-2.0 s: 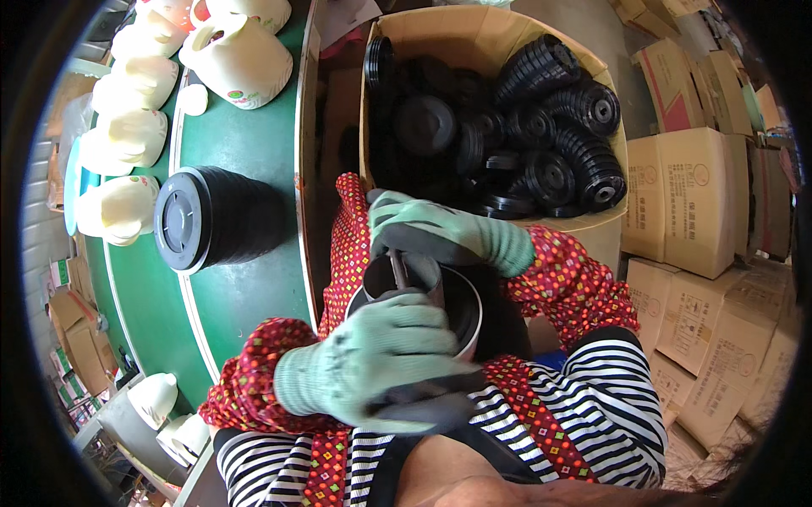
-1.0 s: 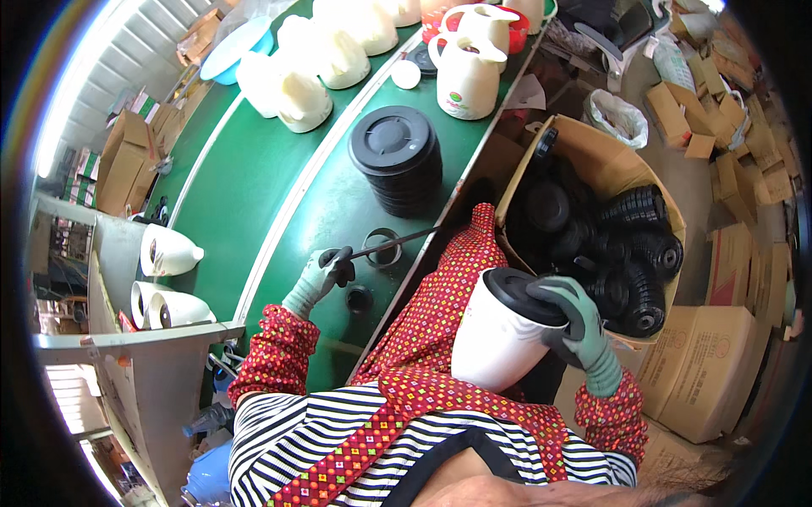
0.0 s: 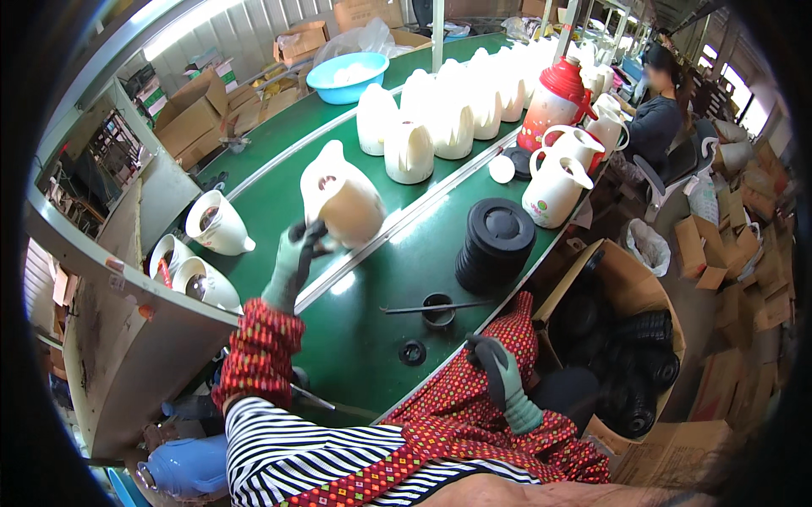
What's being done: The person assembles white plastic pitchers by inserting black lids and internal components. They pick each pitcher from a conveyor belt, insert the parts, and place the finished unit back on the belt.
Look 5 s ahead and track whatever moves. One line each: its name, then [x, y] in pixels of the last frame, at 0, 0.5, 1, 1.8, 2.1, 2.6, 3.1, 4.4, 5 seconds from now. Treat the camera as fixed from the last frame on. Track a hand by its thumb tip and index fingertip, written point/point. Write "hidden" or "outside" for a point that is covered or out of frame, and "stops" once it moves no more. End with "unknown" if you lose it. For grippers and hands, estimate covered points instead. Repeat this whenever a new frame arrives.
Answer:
white plastic pitcher: [343, 200] [329, 157] [335, 152] stops
white plastic pitcher: [218, 224] [218, 224] [219, 230] [489, 365] [495, 362] [397, 338] [422, 340] [547, 392] [524, 400]
round black plastic lid: [500, 226] [500, 226] [500, 226] [500, 226] [500, 226] [492, 224] [505, 252] [600, 394] [573, 407]
left hand: [318, 221]/[325, 221] [322, 170]/[304, 171] [228, 232]/[208, 229] [425, 389]/[454, 359] [448, 363]/[451, 312] [404, 343]/[403, 311] [417, 339]/[420, 314] [483, 354]/[487, 316] [502, 375]/[510, 347]
right hand: [479, 348]/[470, 338] [485, 351]/[471, 344] [487, 347]/[469, 342] [509, 354]/[497, 329] [563, 366]/[541, 346] [463, 254]/[492, 207] [485, 276]/[504, 219] [602, 396]/[616, 344] [533, 445]/[585, 377]

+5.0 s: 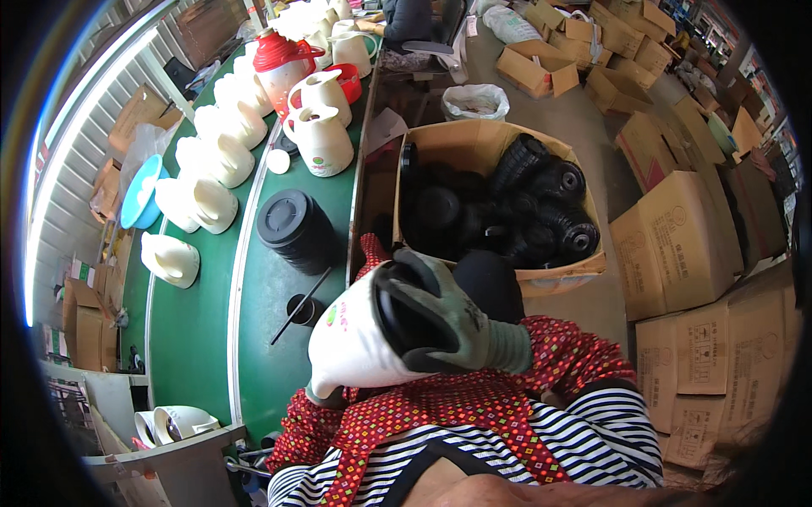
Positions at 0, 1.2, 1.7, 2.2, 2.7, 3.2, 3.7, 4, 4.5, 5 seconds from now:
white plastic pitcher: [359, 336] [348, 333] [357, 335] [371, 311] [378, 313] [389, 308] [385, 306] [396, 306] [393, 299] [433, 331]
round black plastic lid: [406, 311] [412, 307] [422, 313] [425, 292] hidden hidden hidden hidden hidden [465, 273]
left hand: [344, 326]/[347, 296] [336, 340]/[330, 315] [352, 331]/[346, 309] [332, 296]/[326, 273] [372, 374]/[379, 311] [392, 360]/[394, 310] [374, 347]/[371, 293] [388, 353]/[394, 308] [399, 352]/[362, 301] [297, 336]/[275, 294]
right hand: [404, 367]/[388, 278] [422, 327]/[411, 251] [425, 357]/[402, 287] [417, 318]/[419, 259] [419, 361]/[385, 314] [423, 351]/[395, 319] [433, 349]/[397, 309] [417, 343]/[402, 305] [439, 253]/[417, 264] [416, 287]/[430, 276]

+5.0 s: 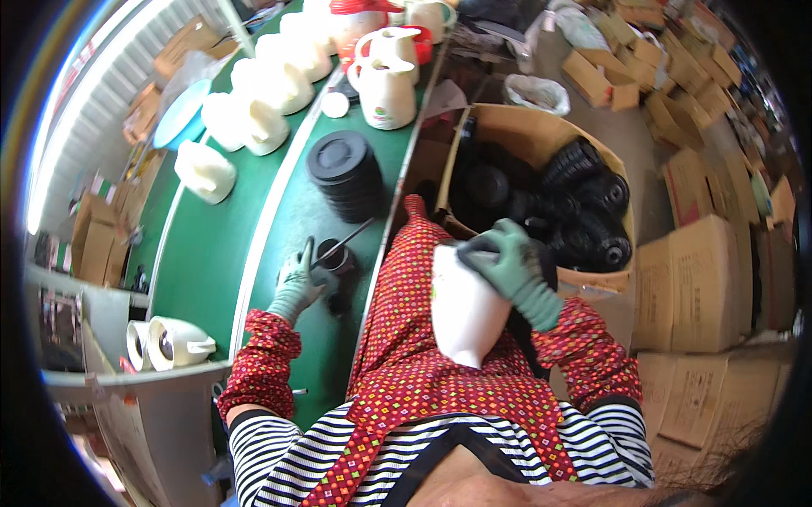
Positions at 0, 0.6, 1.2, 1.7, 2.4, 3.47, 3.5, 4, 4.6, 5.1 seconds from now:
white plastic pitcher: [469, 304] [474, 262] [494, 275] [489, 285] [466, 290] [299, 241] [283, 236] [233, 182] [241, 169] [241, 169]
white plastic pitcher: [179, 343] [179, 343] [179, 343] [179, 343] [179, 343] [179, 343] [179, 343] [179, 343] [175, 329] [282, 255]
metal socket wrench with rod handle: [336, 256] [410, 217] [451, 231] [483, 242] [459, 235] hidden hidden [331, 261] stops
round black plastic lid: [514, 253] [472, 230] [486, 251] [495, 266] [456, 260] hidden hidden hidden hidden hidden
left hand: [321, 284]/[309, 237] [374, 253]/[387, 219] [531, 232]/[547, 214] [491, 222]/[490, 191] [440, 213]/[434, 214] [275, 286]/[284, 276] [259, 276]/[270, 268] [230, 188]/[230, 198] [193, 328]/[178, 332] [298, 318]/[285, 294]
right hand: [463, 256]/[478, 249] [461, 206]/[450, 176] [446, 214]/[460, 225] [474, 225]/[463, 224] [484, 247]/[487, 197] [392, 232]/[379, 233] [384, 241]/[377, 236] [389, 259]/[378, 259] [382, 256]/[373, 256] [313, 223]/[323, 227]

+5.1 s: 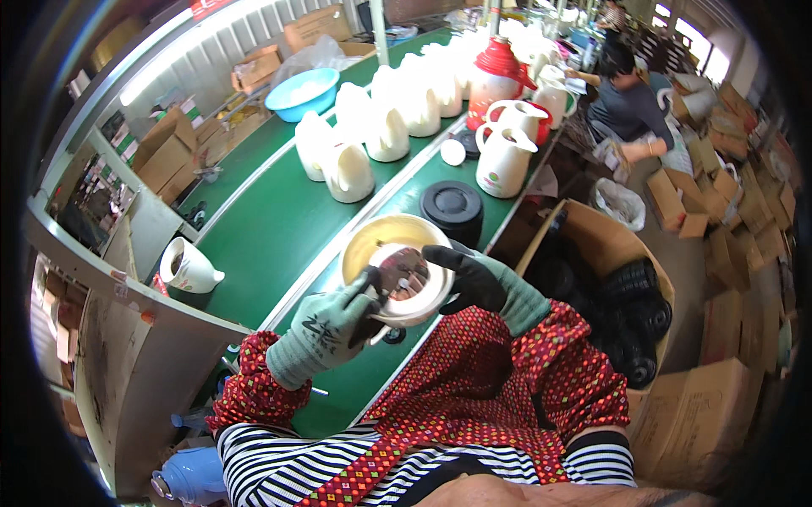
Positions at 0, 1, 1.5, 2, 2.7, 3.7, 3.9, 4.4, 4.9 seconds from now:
white plastic pitcher: [396, 269] [386, 314] [397, 312] [457, 322] [512, 337] [474, 359] [496, 353] [508, 343] [514, 345]
round black plastic lid: [450, 204] [446, 202] [450, 243] [516, 315] [549, 339] [558, 361] [553, 357] [558, 341] [558, 346]
left hand: [372, 327]/[373, 301] [381, 316]/[394, 300] [389, 322]/[401, 304] [430, 325]/[441, 306] [442, 313]/[453, 278] [444, 352]/[456, 328] [445, 347]/[455, 325] [446, 336]/[453, 314] [447, 338]/[459, 327]
right hand: [428, 254]/[422, 258] [435, 227]/[449, 185] [445, 277]/[455, 213] [507, 345]/[522, 284] [535, 320]/[524, 294] [536, 384]/[566, 323] [528, 385]/[557, 320] [558, 340]/[559, 300] [548, 342]/[556, 294]

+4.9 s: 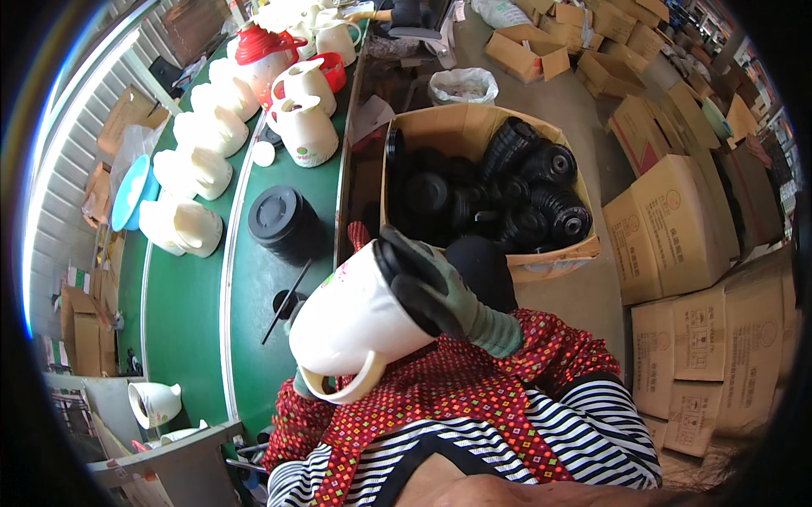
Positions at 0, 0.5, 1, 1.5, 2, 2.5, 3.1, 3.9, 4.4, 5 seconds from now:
white plastic pitcher: [359, 317] [355, 315] [349, 310] [362, 301] [359, 318] [381, 308] [381, 301] [378, 303] [381, 306] [361, 301]
round black plastic lid: [412, 285] [422, 277] [415, 281] [443, 283] hidden hidden hidden hidden hidden hidden
left hand: [335, 330]/[344, 311] [287, 316]/[304, 294] [295, 309]/[306, 290] [290, 293]/[308, 279] [336, 299]/[325, 259] [372, 361]/[378, 304] [370, 352]/[371, 308] [377, 350]/[368, 288] [381, 353]/[381, 309] [360, 347]/[317, 283]
right hand: [399, 287]/[388, 230] [421, 272]/[398, 248] [418, 296]/[394, 245] [419, 267]/[404, 233] [384, 339]/[346, 282] [424, 332]/[385, 303] [404, 349]/[378, 307] [408, 348]/[384, 292] [404, 347]/[377, 309] [396, 346]/[375, 280]

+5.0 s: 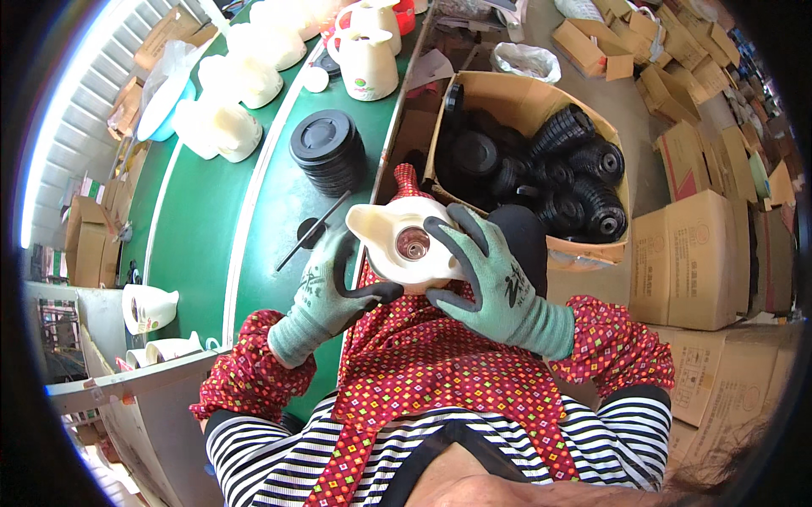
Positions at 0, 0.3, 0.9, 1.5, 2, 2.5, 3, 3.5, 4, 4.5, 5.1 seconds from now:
white plastic pitcher: [410, 243] [395, 250] [390, 258] [395, 269] [389, 249] [465, 251] [457, 264] [477, 225] [490, 256] [456, 261] [480, 239]
metal socket wrench with rod handle: [313, 233] [313, 233] [313, 233] [313, 233] [313, 233] [320, 232] [357, 215] [472, 148] [466, 167] [461, 183] [483, 175]
round black plastic lid: hidden hidden hidden hidden hidden [468, 189] [453, 222] [486, 201] [460, 216] [437, 230] [485, 222]
left hand: [395, 293]/[363, 214] [351, 256]/[369, 197] [364, 269]/[359, 214] [390, 255]/[369, 231] [349, 237]/[349, 212] [331, 247]/[304, 203] [335, 246]/[334, 213] [465, 148]/[480, 127] [495, 182]/[504, 146] [446, 176]/[460, 168] [453, 206]/[470, 178]
right hand: [435, 299]/[435, 223] [426, 274]/[422, 194] [397, 243]/[398, 212] [384, 243]/[384, 220] [460, 195]/[442, 202] [486, 188]/[488, 191] [474, 230]/[476, 219] [442, 170]/[441, 176] [449, 194]/[439, 187] [470, 222]/[477, 180] [424, 181]/[402, 176]

